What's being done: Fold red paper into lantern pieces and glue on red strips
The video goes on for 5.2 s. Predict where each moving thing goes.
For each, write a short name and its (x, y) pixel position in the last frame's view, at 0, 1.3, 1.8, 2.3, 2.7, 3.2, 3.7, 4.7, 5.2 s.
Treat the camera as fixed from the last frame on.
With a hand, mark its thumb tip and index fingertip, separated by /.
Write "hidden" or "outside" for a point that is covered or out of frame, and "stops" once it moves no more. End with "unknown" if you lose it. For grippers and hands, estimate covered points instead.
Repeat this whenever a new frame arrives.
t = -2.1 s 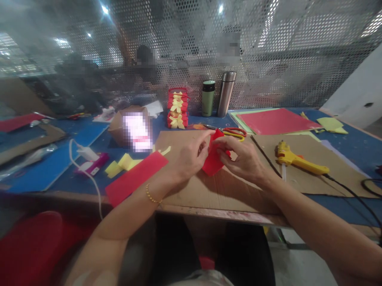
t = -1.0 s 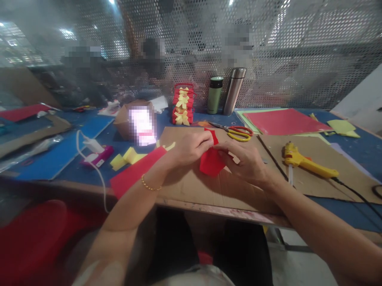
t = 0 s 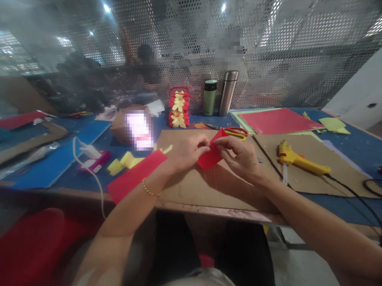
folded red paper lantern piece: (212, 153) (212, 152) (211, 151) (213, 150) (213, 150) (213, 151) (217, 159) (214, 163) (213, 165)
left hand: (207, 147)/(206, 151) (212, 145)/(213, 150) (212, 143)/(214, 147) (215, 146)/(216, 149) (217, 147)/(216, 151) (215, 147)/(218, 149) (219, 147)/(219, 150) (212, 141)/(208, 145) (213, 142)/(210, 149)
right hand: (219, 148)/(212, 147) (216, 148)/(211, 149) (219, 143)/(220, 151) (213, 146)/(219, 152) (215, 146)/(219, 153) (215, 143)/(221, 152) (218, 145)/(217, 148) (215, 147)/(218, 149) (216, 149)/(219, 152)

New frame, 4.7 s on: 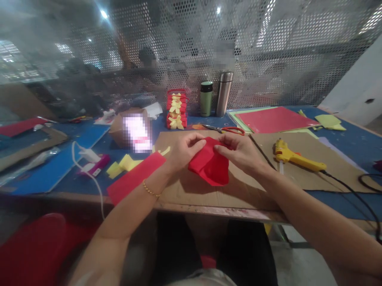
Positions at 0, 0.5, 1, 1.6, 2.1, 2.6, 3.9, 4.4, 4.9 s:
folded red paper lantern piece: (211, 163) (210, 165) (212, 164) (209, 154) (207, 153) stops
yellow hot glue gun: (291, 156) (291, 156) (291, 156) (291, 156) (286, 151) hidden (243, 134) stops
right hand: (212, 148)/(215, 150) (212, 149)/(215, 152) (213, 147)/(217, 150) (269, 115)/(266, 117) (288, 156)/(288, 156) unknown

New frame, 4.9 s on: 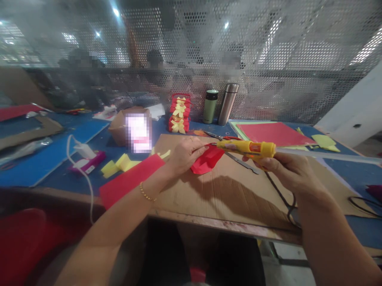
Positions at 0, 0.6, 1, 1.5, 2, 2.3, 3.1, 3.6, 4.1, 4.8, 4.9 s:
yellow hot glue gun: (252, 149) (253, 150) (251, 150) (260, 153) (269, 155) (274, 157) (292, 179) stops
left hand: (207, 147)/(209, 152) (208, 147)/(209, 154) (209, 146)/(214, 146) (203, 140)/(204, 143) (204, 142)/(201, 142) (206, 142)/(202, 143) (206, 143)/(202, 141) (200, 140)/(197, 137) (214, 147)/(207, 145) (213, 150)/(208, 151) (213, 148)/(206, 151)

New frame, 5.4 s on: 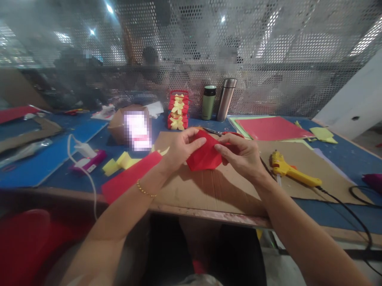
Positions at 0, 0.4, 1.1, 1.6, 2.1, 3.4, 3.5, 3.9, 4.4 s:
folded red paper lantern piece: (204, 153) (211, 153) (213, 150) (215, 149) (212, 156) (212, 158) (212, 156) (211, 155) (215, 161)
left hand: (209, 139)/(204, 138) (213, 146)/(206, 146) (211, 146)/(211, 149) (212, 149)/(214, 152) (210, 146)/(211, 149) (210, 142)/(213, 143) stops
right hand: (213, 146)/(215, 150) (214, 145)/(212, 146) (212, 145)/(214, 151) (214, 149)/(220, 144) (213, 146)/(214, 151) (221, 143)/(217, 142) (221, 144)/(216, 144) (221, 145)/(215, 148) (216, 144)/(217, 147)

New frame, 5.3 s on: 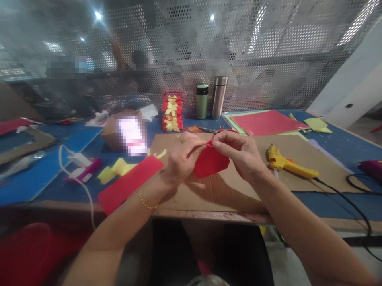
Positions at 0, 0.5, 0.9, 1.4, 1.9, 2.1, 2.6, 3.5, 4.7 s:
folded red paper lantern piece: (211, 160) (211, 161) (210, 163) (211, 169) (209, 171) (209, 164) (207, 162) (202, 157) (203, 158)
yellow hot glue gun: (285, 164) (285, 164) (285, 164) (285, 164) (285, 164) (285, 164) (279, 160) hidden (244, 139)
left hand: (206, 146)/(209, 145) (207, 146)/(210, 145) (205, 146)/(209, 147) (208, 148)/(211, 150) (211, 147)/(210, 150) (207, 144)/(207, 145) (204, 142)/(205, 144) (198, 140)/(201, 141) (200, 141)/(202, 142)
right hand: (210, 144)/(213, 147) (209, 143)/(211, 147) (210, 144)/(210, 142) (212, 146)/(211, 150) (211, 144)/(211, 152) (240, 137)/(233, 140) (280, 165)/(283, 166) unknown

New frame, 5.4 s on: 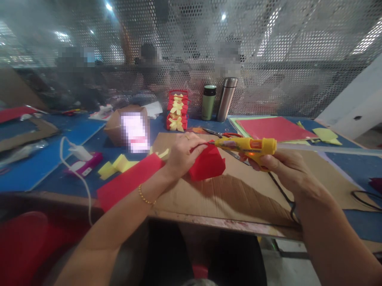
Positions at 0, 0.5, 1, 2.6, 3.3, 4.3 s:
yellow hot glue gun: (252, 146) (258, 146) (256, 147) hidden (273, 141) (294, 156)
left hand: (206, 144)/(209, 146) (205, 144)/(208, 145) (206, 144)/(208, 146) (201, 139)/(202, 143) (197, 137)/(199, 139) (227, 183)/(227, 181)

